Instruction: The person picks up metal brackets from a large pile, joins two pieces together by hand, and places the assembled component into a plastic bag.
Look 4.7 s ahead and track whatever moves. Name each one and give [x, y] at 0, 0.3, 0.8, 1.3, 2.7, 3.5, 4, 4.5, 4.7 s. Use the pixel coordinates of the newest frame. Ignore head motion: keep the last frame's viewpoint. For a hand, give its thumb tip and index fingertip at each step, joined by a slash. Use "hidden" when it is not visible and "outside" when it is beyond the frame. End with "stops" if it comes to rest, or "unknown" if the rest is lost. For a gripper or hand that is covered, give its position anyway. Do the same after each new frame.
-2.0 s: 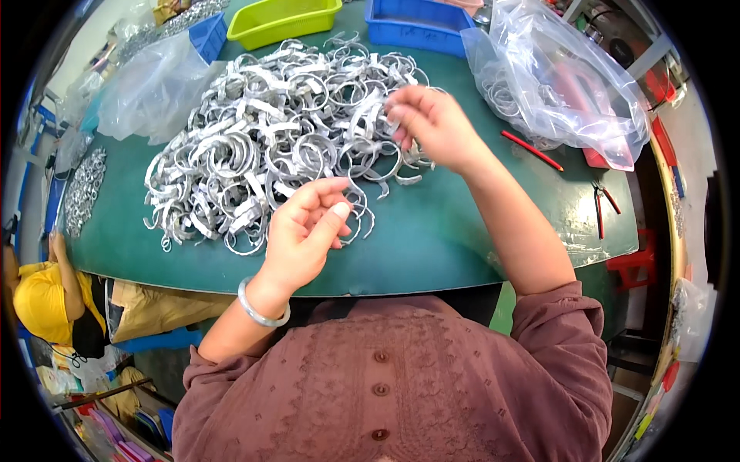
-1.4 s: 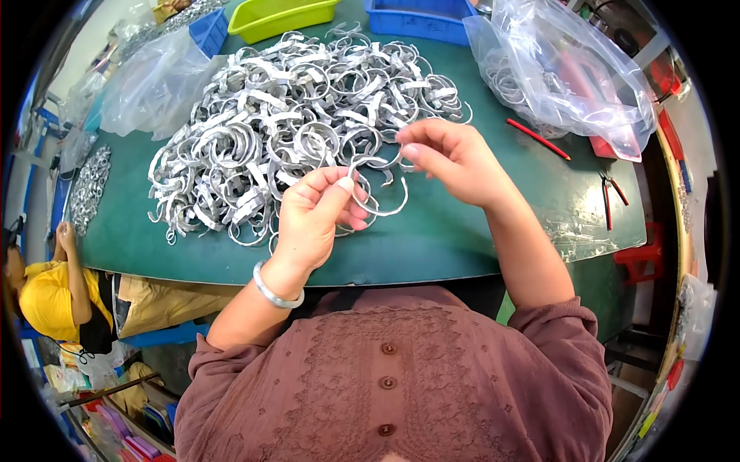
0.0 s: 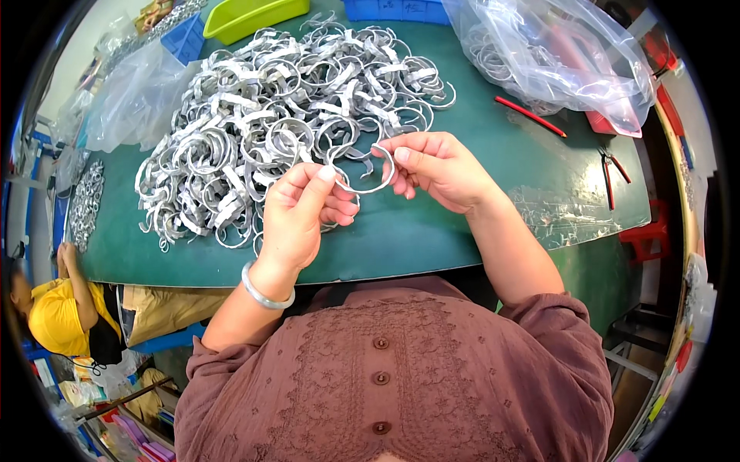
left hand: [323, 168]/[338, 179] [331, 182]/[340, 181] [331, 189]/[334, 171] [337, 180]/[357, 185] [314, 198]/[325, 174] [314, 202]/[326, 188] [325, 201]/[338, 188] [330, 203]/[342, 190] [333, 204]/[345, 188]
right hand: [397, 152]/[379, 153] [394, 160]/[378, 154] [398, 159]/[383, 143] [379, 187]/[371, 168] [573, 46]/[575, 31] [410, 89]/[416, 86] [410, 89]/[419, 88] [410, 96]/[415, 93] [415, 106]/[423, 104]

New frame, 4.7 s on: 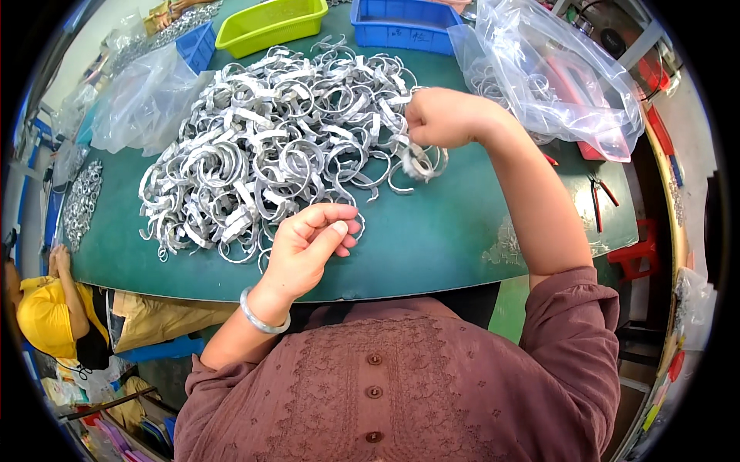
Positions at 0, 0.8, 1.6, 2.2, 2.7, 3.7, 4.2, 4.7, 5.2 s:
silver open metal cuff: [419, 148] [338, 184] [353, 187] [359, 187] [360, 188] [369, 197] [368, 192] stops
left hand: [342, 225]/[353, 211] [324, 201]/[337, 182] [316, 193]/[338, 180] [321, 197]/[344, 183] [324, 193]/[346, 188] [360, 226]/[362, 207] [359, 226]/[357, 210] [350, 221]/[351, 205] [341, 216]/[320, 180]
right hand: [421, 135]/[427, 133] [377, 192]/[361, 170] [388, 176]/[377, 171] [393, 169]/[387, 170] unknown

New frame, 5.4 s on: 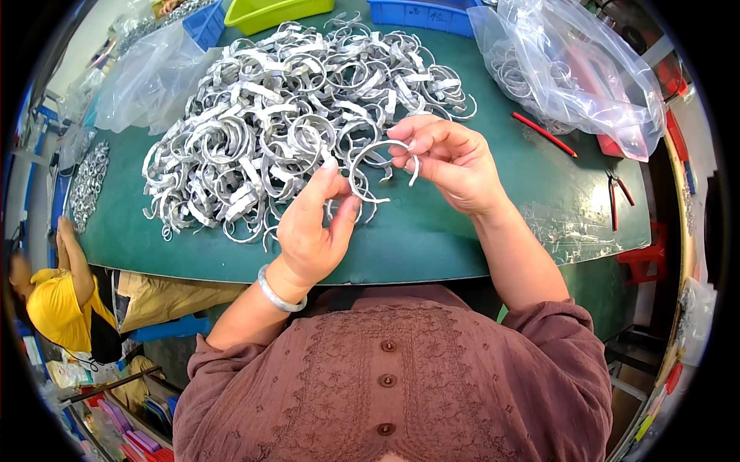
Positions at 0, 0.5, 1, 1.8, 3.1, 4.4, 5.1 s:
silver open metal cuff: [383, 170] [408, 147] hidden hidden hidden hidden hidden
silver open metal cuff: hidden hidden hidden [440, 107] [387, 142] [375, 167] [370, 169]
left hand: [349, 197]/[328, 158] [330, 195]/[310, 151] [336, 204]/[331, 167] [340, 208]/[340, 184] [354, 169]/[371, 167] [334, 170]/[348, 163] [332, 171]/[345, 158]
right hand: [413, 162]/[414, 149] [443, 155]/[438, 132] [622, 77]/[630, 61] [440, 111]/[443, 110] [389, 174]/[381, 168] [416, 150]/[393, 152] [406, 168]/[390, 156]

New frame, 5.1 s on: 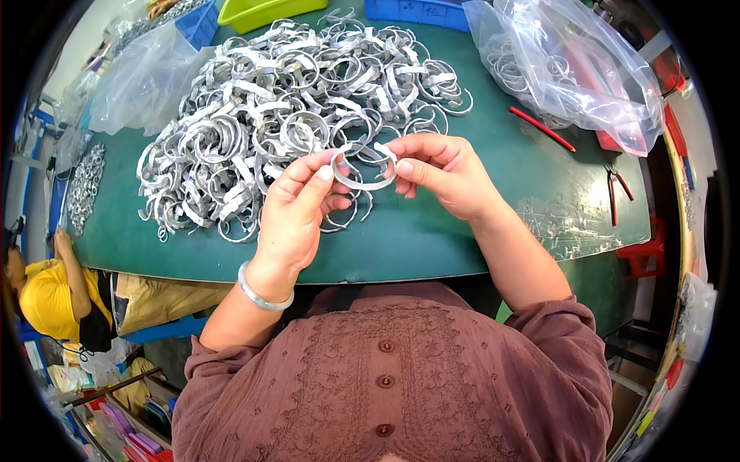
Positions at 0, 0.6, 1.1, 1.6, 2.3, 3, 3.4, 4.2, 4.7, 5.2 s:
silver open metal cuff: [363, 166] [365, 160] [371, 161] [370, 162] [368, 184] hidden hidden hidden hidden hidden
silver open metal cuff: hidden hidden hidden hidden hidden hidden [456, 107] [409, 154] [376, 159] [379, 162]
left hand: [324, 169]/[338, 155] [330, 175]/[332, 146] [339, 182]/[311, 134] [339, 183]/[313, 133] [330, 191]/[314, 142] [340, 196]/[345, 169] [339, 201]/[346, 177] [369, 197]/[371, 169] [351, 181]/[359, 163] [346, 178]/[355, 155]
right hand: [400, 164]/[384, 152] [403, 164]/[391, 147] [409, 162]/[395, 147] [411, 160]/[405, 144] [416, 212]/[410, 200] [461, 117]/[459, 108] [472, 113]/[467, 100] [418, 139]/[414, 134] [414, 151]/[401, 150] [414, 160]/[404, 152]

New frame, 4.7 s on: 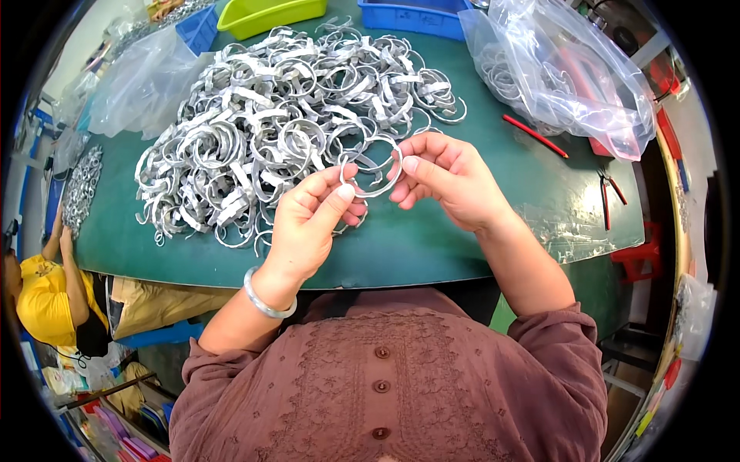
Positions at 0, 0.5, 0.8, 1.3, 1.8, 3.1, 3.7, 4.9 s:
silver open metal cuff: [371, 166] [374, 170] [374, 175] [373, 185] [379, 189] hidden hidden hidden
silver open metal cuff: hidden hidden hidden [457, 159] [457, 159] [436, 171] [390, 188] [388, 186]
left hand: [347, 188]/[355, 170] [343, 185]/[351, 162] [342, 187]/[349, 161] [342, 195]/[346, 163] [343, 197]/[351, 165] [365, 206]/[370, 177] [358, 192]/[370, 176] [347, 184]/[364, 185]
right hand: [409, 159]/[396, 158] [409, 167]/[399, 160] [408, 183]/[402, 170] [412, 200]/[405, 188] [415, 206]/[412, 199] [464, 173]/[460, 170] [434, 178]/[412, 168] [428, 175]/[409, 166]

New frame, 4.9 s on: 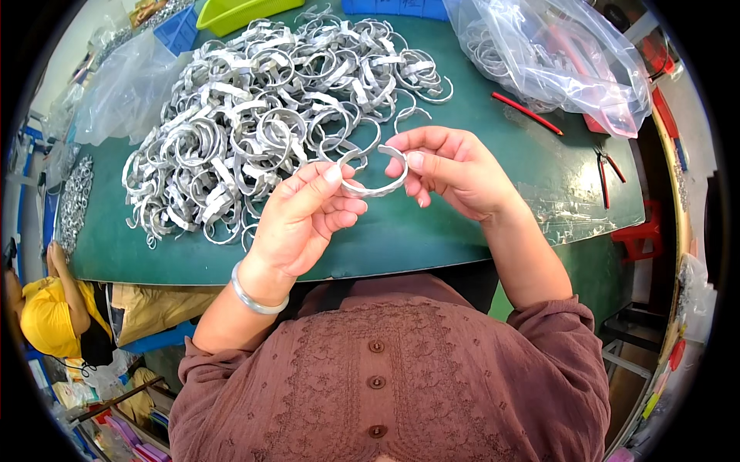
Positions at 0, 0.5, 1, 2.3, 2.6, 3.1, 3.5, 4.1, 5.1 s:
silver open metal cuff: [372, 171] [381, 184] [379, 185] [372, 175] [372, 177] [367, 178] [362, 183] [371, 192] [374, 207]
left hand: [328, 171]/[347, 171] [356, 187]/[357, 182] [361, 192]/[359, 185] [330, 168]/[349, 168] [336, 173]/[351, 161] [336, 172]/[349, 154] [332, 173]/[347, 149] [334, 187]/[348, 171] [352, 196]/[356, 180]
right hand: [412, 156]/[393, 148] [398, 160]/[395, 161] [395, 161]/[394, 165] [412, 157]/[405, 163] [409, 174]/[402, 164] [401, 192]/[393, 181] [400, 208]/[394, 200] [416, 186]/[403, 185] [398, 202]/[392, 210]

